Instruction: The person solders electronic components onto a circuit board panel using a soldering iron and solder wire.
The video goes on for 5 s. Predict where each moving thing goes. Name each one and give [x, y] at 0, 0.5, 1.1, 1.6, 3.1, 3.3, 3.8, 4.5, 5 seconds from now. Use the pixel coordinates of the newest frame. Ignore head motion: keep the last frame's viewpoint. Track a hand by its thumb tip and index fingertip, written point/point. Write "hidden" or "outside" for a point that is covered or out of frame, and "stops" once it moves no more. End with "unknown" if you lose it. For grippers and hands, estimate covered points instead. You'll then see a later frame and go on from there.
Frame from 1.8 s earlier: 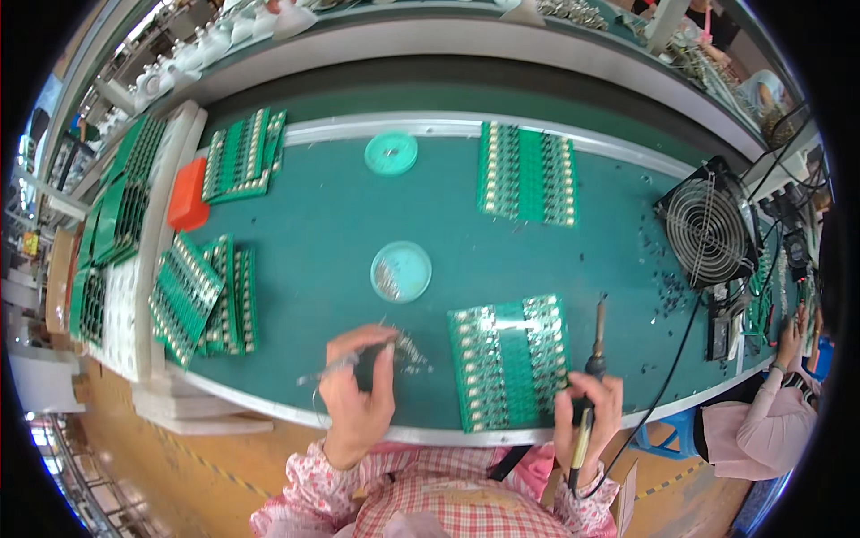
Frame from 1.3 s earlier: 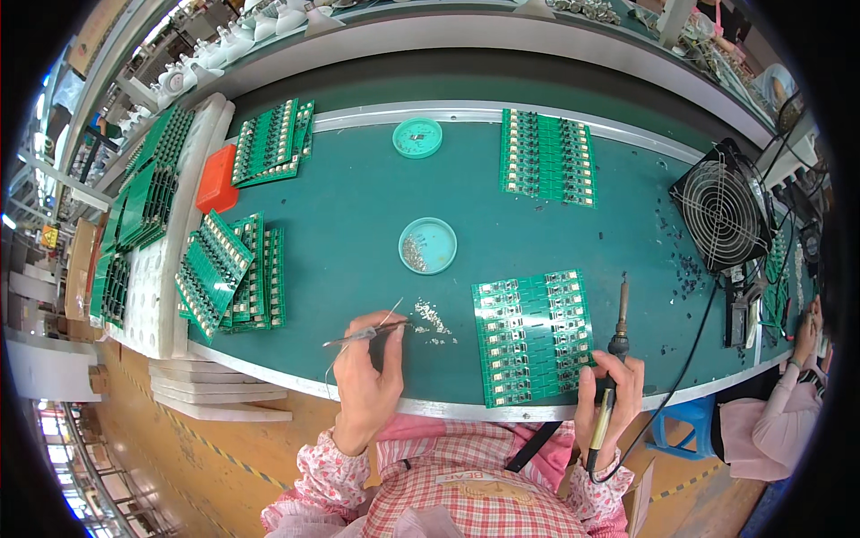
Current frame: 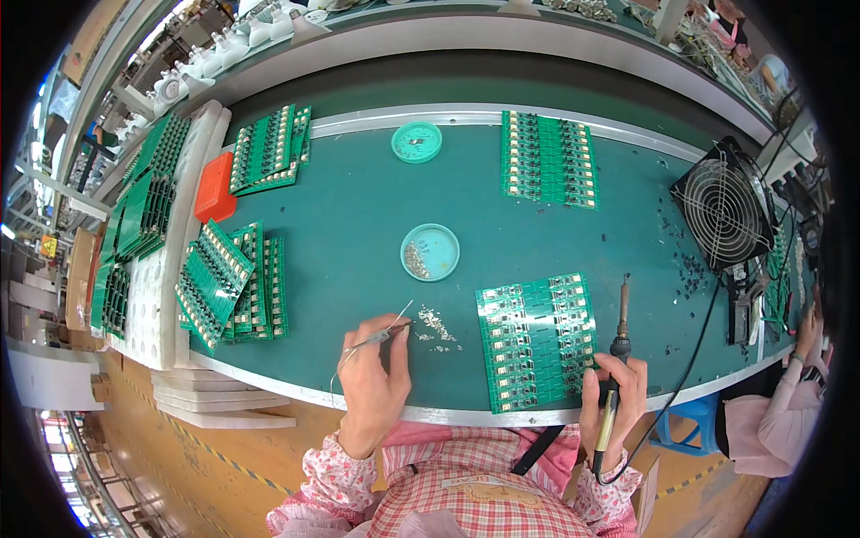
soldering iron with gold handle: [618, 354] [614, 357] [612, 360] [616, 362] [569, 391] [566, 390] [561, 392] [550, 392] [547, 392]
metal tweezers: [378, 338] [449, 360] [450, 351] [461, 353] stops
thin solder wire: [364, 340] [423, 364] stops
left hand: [399, 336]/[400, 325] [468, 359]/[474, 348] [470, 349]/[476, 337] [473, 351]/[482, 336] stops
right hand: [588, 375]/[602, 358] [579, 375]/[597, 358] [577, 377]/[594, 360] [579, 383]/[598, 365] [565, 401]/[572, 390] [562, 401]/[569, 389] [555, 401]/[564, 391] [540, 394]/[545, 388] [534, 396]/[540, 389]

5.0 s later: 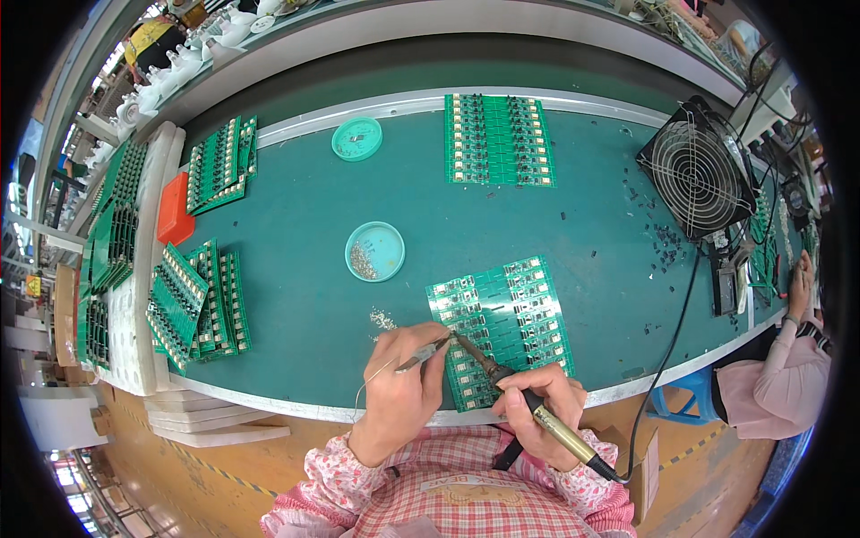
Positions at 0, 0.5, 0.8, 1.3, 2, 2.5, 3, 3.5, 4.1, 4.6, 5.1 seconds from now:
soldering iron with gold handle: [516, 386] [520, 388] [555, 376] [492, 387] [555, 325] [572, 328] [572, 332] [571, 331] [569, 335] [565, 337] [572, 355]
metal tweezers: [423, 352] [423, 351] [425, 349] [437, 430] [371, 351] [377, 356] [368, 354] [375, 355] [392, 355] [419, 350] [423, 352]
thin solder wire: [388, 362] [388, 360] [387, 359] [376, 418] [354, 358] [359, 363] [352, 360] [357, 364] [370, 362] [388, 359] [389, 360]
left hand: [438, 349]/[442, 332] [438, 348]/[442, 330] [439, 347]/[441, 331] [431, 415]/[442, 401] [390, 352]/[389, 340] [395, 355]/[395, 344] [390, 355]/[389, 343] [392, 355]/[394, 345] [412, 355]/[416, 346] [436, 351]/[441, 340] [437, 351]/[441, 340]
right hand: [502, 392]/[509, 383] [508, 391]/[514, 384] [539, 390]/[545, 378] [478, 420]/[474, 411] [514, 364]/[543, 315] [530, 360]/[560, 322] [535, 362]/[559, 328] [536, 362]/[558, 330] [535, 360]/[555, 332] [532, 363]/[550, 335] [543, 373]/[561, 356]

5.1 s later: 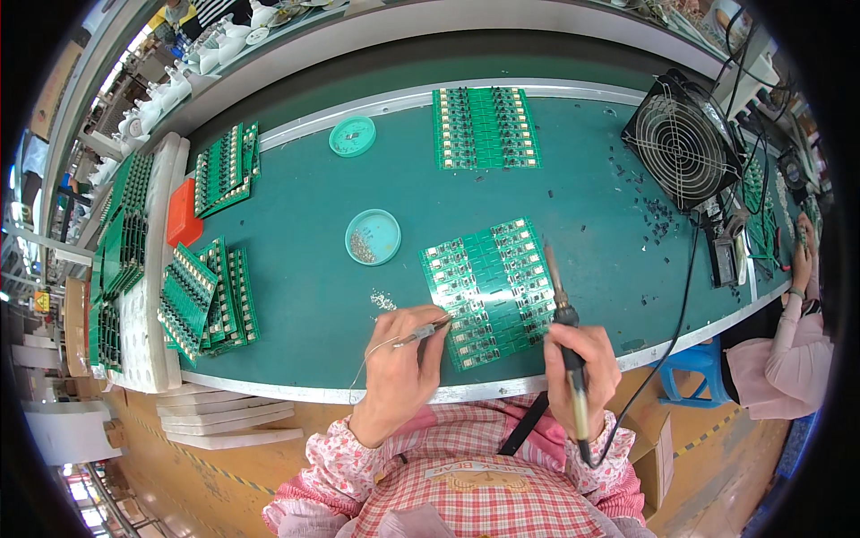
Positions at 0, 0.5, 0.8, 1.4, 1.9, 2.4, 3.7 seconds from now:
soldering iron with gold handle: [567, 325] [552, 360] [549, 362] [529, 355] [518, 361] [510, 368] [544, 329]
metal tweezers: [423, 331] [423, 330] [424, 331] [426, 332] [430, 334] [431, 334] [366, 326]
thin solder wire: [391, 340] [391, 342] [391, 341] [392, 341] [393, 343] [393, 343] [351, 332]
left hand: [437, 331]/[440, 318] [438, 331]/[441, 318] [438, 331]/[441, 318] [440, 331]/[442, 318] [442, 333]/[445, 318] [442, 333]/[445, 318] [385, 327]/[384, 314]
right hand: [541, 346]/[556, 326] [543, 378]/[559, 361] [541, 380]/[557, 363] [523, 354]/[530, 349] [505, 363]/[522, 357] [492, 370]/[510, 362] [519, 354]/[531, 332]

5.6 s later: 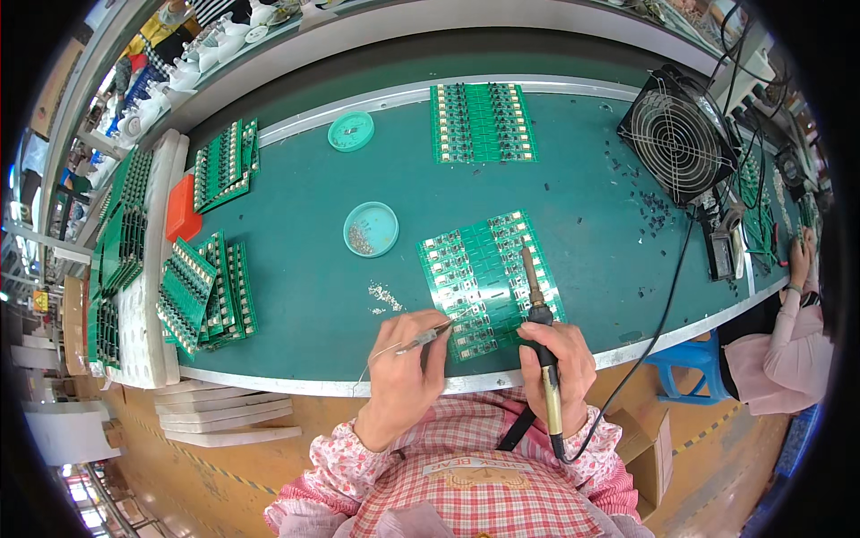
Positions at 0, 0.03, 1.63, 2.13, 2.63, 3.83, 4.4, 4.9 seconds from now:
soldering iron with gold handle: [542, 325] [542, 325] [544, 373] [529, 362] [519, 361] [536, 364] [519, 298] [529, 351]
metal tweezers: [425, 336] [425, 336] [430, 337] [430, 337] [431, 338] [429, 337] [378, 334] [418, 324]
thin solder wire: [392, 347] [392, 347] [395, 346] [394, 346] [394, 348] [394, 347] [365, 338] [387, 333]
left hand: [441, 334]/[441, 322] [441, 334]/[441, 322] [443, 335]/[444, 321] [443, 335]/[445, 322] [442, 337]/[445, 322] [442, 334]/[445, 322] [408, 336]/[404, 322] [433, 323]/[436, 307]
right hand: [518, 346]/[531, 325] [518, 346]/[531, 326] [541, 388]/[548, 375] [522, 365]/[529, 357] [513, 363]/[518, 357] [526, 369]/[529, 362] [492, 343]/[504, 296] [526, 355]/[532, 346]

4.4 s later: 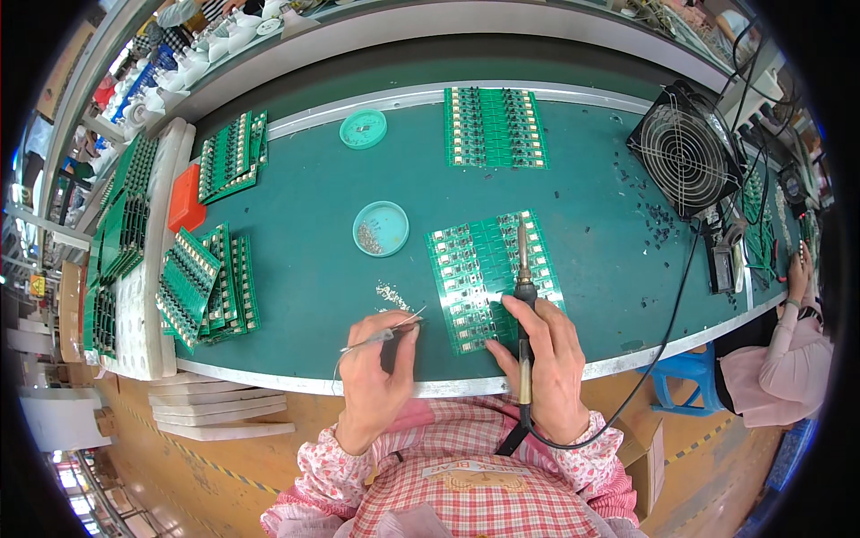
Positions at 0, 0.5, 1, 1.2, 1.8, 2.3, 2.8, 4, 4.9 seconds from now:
soldering iron with gold handle: [525, 304] [534, 356] [523, 357] [519, 357] [519, 358] [525, 358] [536, 358] stops
metal tweezers: [383, 335] [424, 325] [430, 329] [431, 329] [431, 330] [430, 330] [421, 334] [380, 328] [422, 336]
thin solder wire: [370, 338] [392, 334] [395, 335] [395, 336] [395, 336] [395, 336] [389, 339] [363, 338] [394, 345]
left hand: [413, 337]/[411, 324] [439, 325]/[442, 310] [441, 325]/[445, 309] [443, 325]/[447, 309] [443, 326]/[447, 311] [442, 326]/[447, 312] [436, 327]/[438, 313] [398, 329]/[399, 315] [441, 337]/[443, 322]
right hand: [496, 347]/[511, 301] [530, 360]/[537, 351] [511, 355]/[518, 347] [508, 356]/[516, 348] [503, 360]/[510, 348] [521, 358]/[524, 353] [526, 359]/[536, 350] stops

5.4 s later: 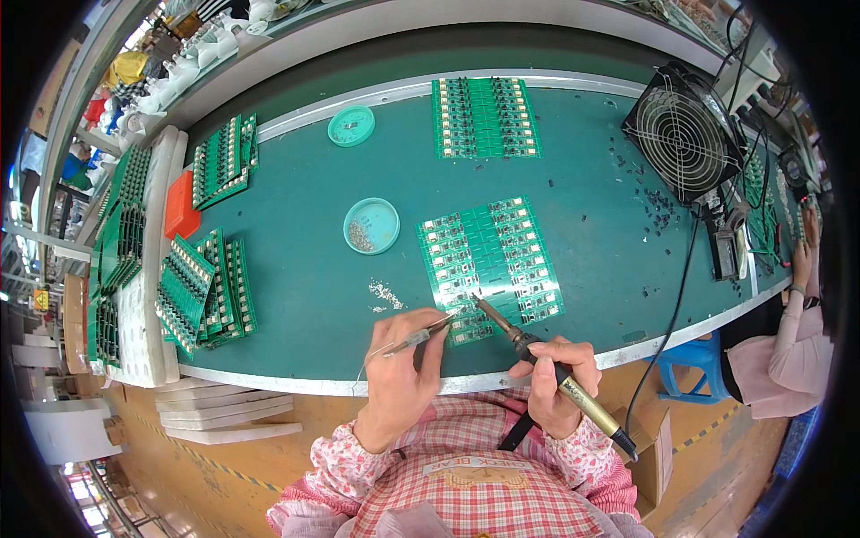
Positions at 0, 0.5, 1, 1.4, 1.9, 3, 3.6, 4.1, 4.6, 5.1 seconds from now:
soldering iron with gold handle: [536, 353] [536, 353] [534, 353] [534, 353] [534, 353] [536, 354] [535, 353] [535, 353] [551, 365] [547, 366]
metal tweezers: [418, 336] [419, 337] [393, 336] [393, 334] [394, 337] [398, 337] [415, 331] [421, 330] [427, 329] [429, 330]
left hand: [436, 332]/[437, 319] [435, 334]/[437, 320] [414, 334]/[414, 319] [413, 332]/[412, 318] [419, 335]/[418, 321] [420, 334]/[419, 320] [432, 331]/[435, 321] unknown

